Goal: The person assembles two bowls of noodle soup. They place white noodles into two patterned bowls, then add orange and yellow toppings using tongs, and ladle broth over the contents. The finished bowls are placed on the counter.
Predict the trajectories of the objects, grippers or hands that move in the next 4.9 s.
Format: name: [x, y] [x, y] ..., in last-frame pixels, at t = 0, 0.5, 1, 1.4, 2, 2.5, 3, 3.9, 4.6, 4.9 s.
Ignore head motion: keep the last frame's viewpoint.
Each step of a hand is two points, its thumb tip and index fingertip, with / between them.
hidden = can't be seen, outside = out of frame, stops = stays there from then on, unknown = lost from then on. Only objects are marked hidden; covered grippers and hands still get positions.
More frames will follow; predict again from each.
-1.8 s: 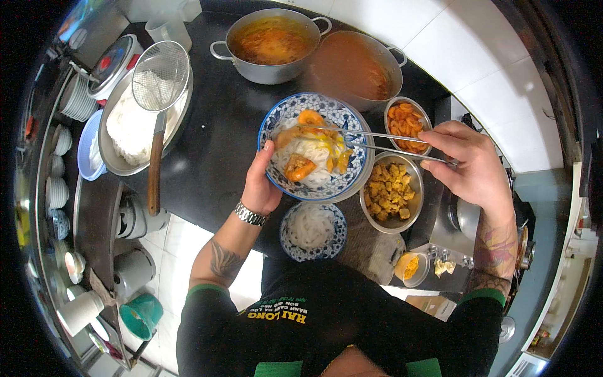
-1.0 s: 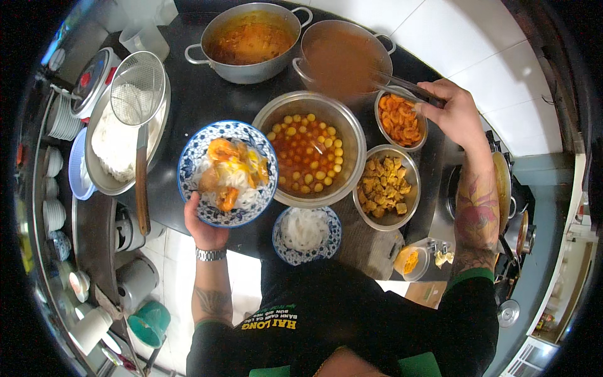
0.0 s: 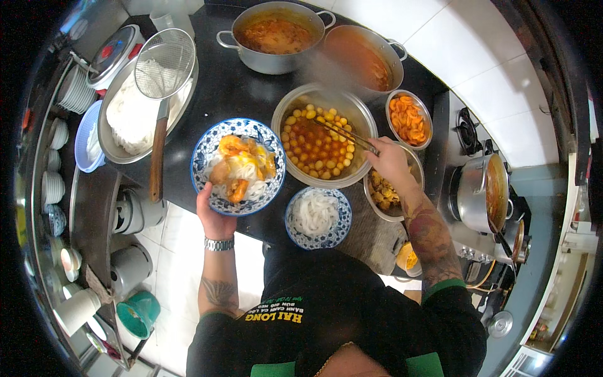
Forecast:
blue patterned noodle bowl: [238, 167] [260, 155] [256, 155] [253, 157] [262, 155] [268, 161] [242, 174] [215, 183] stops
blue patterned noodle bowl: [318, 217] [318, 217] [318, 217] [318, 217] [318, 217] [318, 217] [318, 217] [318, 217] [317, 218] [289, 227]
metal tongs: [347, 136] [356, 155] [378, 156] [351, 136] [369, 145] [352, 169] [408, 110] [422, 146] [421, 136] [438, 163]
left hand: [205, 185]/[216, 168] [229, 165]/[238, 149] [221, 167]/[233, 152] [215, 171]/[226, 157] [228, 164]/[238, 150] [231, 165]/[250, 148] [215, 189]/[225, 168] [201, 198]/[205, 190] [290, 233]/[290, 220] [254, 245]/[264, 226]
right hand: [367, 154]/[371, 140] [402, 185]/[400, 162] [391, 172]/[395, 152] [371, 156]/[374, 142] [403, 174]/[403, 154] [399, 198]/[398, 173] [436, 151]/[441, 132] [428, 164]/[432, 162] [427, 154]/[431, 150] [450, 196]/[453, 185]

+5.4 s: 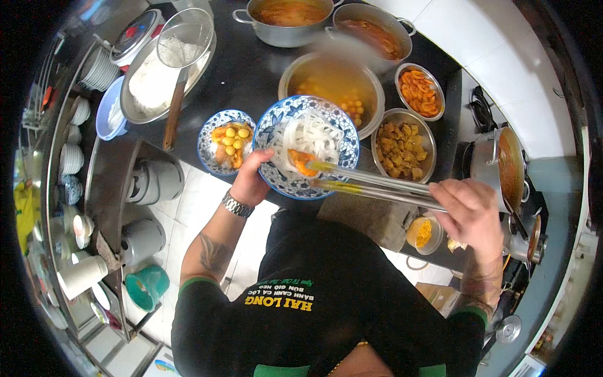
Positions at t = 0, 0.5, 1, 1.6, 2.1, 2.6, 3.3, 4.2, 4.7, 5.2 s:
blue patterned noodle bowl: [306, 148] [308, 143] [314, 128] [318, 130] [308, 131] [311, 121] [305, 103] [300, 94] [301, 99] [305, 98]
metal tongs: [382, 184] [451, 107] [436, 93] [442, 115] [437, 116] [396, 116] [408, 55] [374, 42] [386, 40] [380, 38]
orange shrimp: [302, 163] [298, 163] [302, 157] [308, 152] [301, 153] [316, 142] [305, 135] stops
orange shrimp: hidden hidden hidden hidden hidden [325, 84] [302, 106] [295, 109] [296, 113] [300, 112]
left hand: [265, 151]/[283, 142] [259, 153]/[271, 139] [266, 147]/[276, 138] [271, 141]/[286, 133] [266, 146]/[278, 134] [284, 137]/[292, 124] [270, 135]/[276, 123] [265, 137]/[271, 125] [266, 140]/[272, 129] [265, 139]/[278, 133]
right hand: [438, 214]/[437, 190] [463, 125]/[467, 126] [447, 105]/[449, 105] [454, 137]/[458, 133] [451, 135]/[454, 130] [444, 161]/[449, 140] [420, 72]/[424, 61] [385, 51]/[392, 46] [395, 49]/[400, 49] [390, 46]/[391, 45]

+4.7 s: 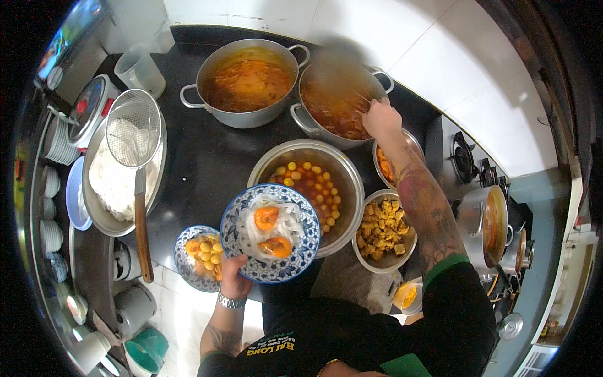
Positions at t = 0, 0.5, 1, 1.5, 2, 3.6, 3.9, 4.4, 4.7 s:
blue patterned noodle bowl: [270, 233] [274, 233] [273, 227] [288, 203] [297, 227] [303, 241] [301, 239] [303, 241] [307, 243]
metal tongs: [358, 103] [351, 99] [371, 101] [413, 160] [388, 258] [394, 254] [377, 295] [372, 285] [363, 255]
orange shrimp: [276, 247] [278, 246] [278, 242] [293, 218] [305, 245] [310, 259] [310, 261] [301, 276] [307, 272]
orange shrimp: [267, 218] [270, 217] [270, 213] [284, 188] [293, 210] [305, 223] [305, 210] [308, 211] [312, 215]
left hand: [241, 257]/[245, 236] [239, 256]/[251, 243] [243, 251]/[250, 233] [261, 224]/[264, 202] [265, 248]/[273, 221] [268, 262]/[274, 230] [267, 261]/[274, 229] [269, 263]/[273, 229] [272, 263]/[277, 231]
right hand: [369, 113]/[374, 111] [363, 109]/[364, 106] [381, 115]/[385, 107] [439, 191]/[446, 169] [436, 283]/[441, 260] [434, 286]/[441, 266] [429, 312]/[431, 292] [428, 302]/[429, 280] [420, 281]/[423, 259]

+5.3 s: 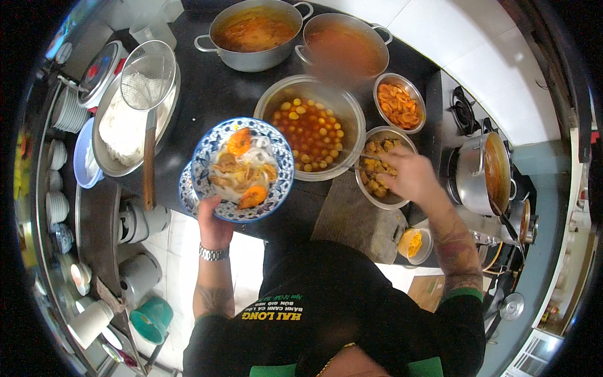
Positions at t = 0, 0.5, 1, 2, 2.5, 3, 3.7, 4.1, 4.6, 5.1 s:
blue patterned noodle bowl: [243, 170] [225, 167] [234, 166] [269, 154] [245, 162] [247, 162] [267, 159] [265, 161] [250, 167] [260, 173]
metal tongs: [369, 164] [340, 129] [333, 124] [345, 158] [345, 134] [344, 130] [314, 180] [361, 179] [407, 83] [349, 55]
orange shrimp: [253, 197] [239, 192] [246, 191] [274, 182] [255, 188] [257, 188] [272, 190] [271, 190] [258, 197] [266, 199]
orange shrimp: [239, 141] [220, 141] [229, 139] [267, 126] [241, 136] [244, 136] [264, 133] [262, 133] [250, 140] [259, 144]
left hand: [216, 197]/[220, 173] [201, 197]/[204, 175] [209, 192]/[211, 171] [240, 178]/[247, 154] [220, 187]/[222, 167] [223, 187]/[226, 168] [220, 171]/[246, 155] [218, 176]/[242, 157] [216, 189]/[227, 167] [226, 193]/[234, 175]
right hand: [383, 177]/[383, 157] [358, 146]/[359, 128] [355, 139]/[358, 127] [401, 188]/[402, 159] [367, 150]/[374, 136] [367, 146]/[371, 135] [378, 204]/[376, 176] [389, 200]/[389, 172] [417, 97]/[422, 90] [367, 63]/[373, 58]

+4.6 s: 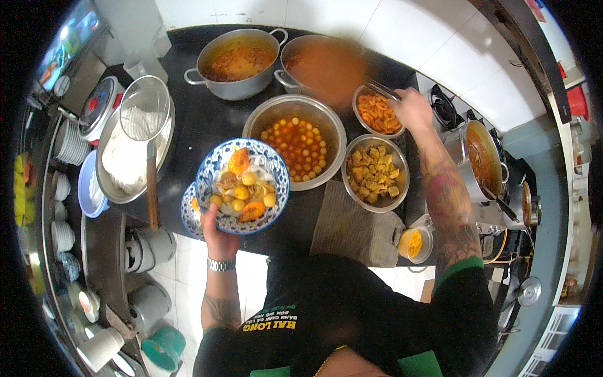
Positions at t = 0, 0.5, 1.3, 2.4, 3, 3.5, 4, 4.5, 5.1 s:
blue patterned noodle bowl: [242, 186] [252, 191] [256, 177] [266, 190] [287, 200] [405, 231] [448, 212] [460, 189] [469, 179]
metal tongs: [380, 90] [324, 73] [365, 75] [393, 164] [374, 201] hidden hidden hidden hidden
black-handled ladle: [499, 204] [499, 204] [499, 204] [499, 204] [499, 204] [502, 199] [527, 208] [519, 193] [540, 194]
orange shrimp: [252, 212] [260, 214] [264, 202] [270, 218] [282, 227] [398, 258] [442, 237] [453, 211] [463, 199]
orange shrimp: [239, 161] [249, 164] [252, 154] [264, 163] [298, 177] [418, 209] [457, 193] [468, 174] [476, 166]
left hand: [212, 207]/[222, 188] [222, 210]/[229, 195] [223, 194]/[235, 183] [225, 203]/[242, 187] [244, 199]/[266, 189] [385, 231]/[392, 216] [439, 207]/[437, 198] [453, 175]/[450, 180] [466, 165]/[457, 172]
right hand: [390, 101]/[395, 93] [341, 77]/[347, 72] [379, 87]/[383, 77] [410, 186]/[410, 157] [389, 215]/[400, 213] [494, 195]/[496, 190] [511, 209]/[514, 202] [509, 193]/[510, 189] [548, 198]/[547, 191]

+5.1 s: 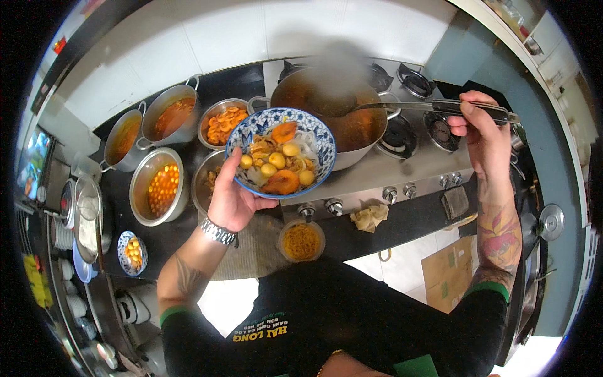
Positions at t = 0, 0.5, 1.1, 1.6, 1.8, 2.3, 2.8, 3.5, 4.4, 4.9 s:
blue patterned noodle bowl: [281, 154] [289, 156] [279, 154] [268, 158] [271, 157] [279, 151] [267, 181] [213, 261] [198, 244] [198, 241]
black-handled ladle: [415, 106] [353, 138] [393, 121] [393, 127] [398, 119] [402, 108] [331, 176] [191, 309] [157, 288] [169, 279]
orange shrimp: [281, 183] [268, 192] [269, 188] [268, 187] [267, 186] [273, 182] [237, 251] [192, 319] [181, 274] [180, 275]
orange shrimp: [285, 132] [283, 131] [280, 130] [270, 136] [274, 135] [280, 130] [260, 160] [198, 244] [187, 233] [188, 231]
left hand: [234, 148]/[267, 152] [230, 151]/[270, 153] [227, 155]/[260, 153] [222, 158]/[256, 158] [224, 157]/[258, 158] [232, 152]/[265, 152] [208, 196]/[246, 183] [194, 296]/[197, 275] [188, 267]/[192, 258] [149, 259]/[148, 249]
right hand: [466, 104]/[461, 94] [441, 165]/[443, 145] [432, 153]/[436, 138] [417, 132]/[418, 123] [438, 119]/[438, 113] [475, 106]/[469, 92] [432, 186]/[437, 163] [302, 292]/[288, 298] [228, 286]/[221, 279] [235, 274]/[230, 263]

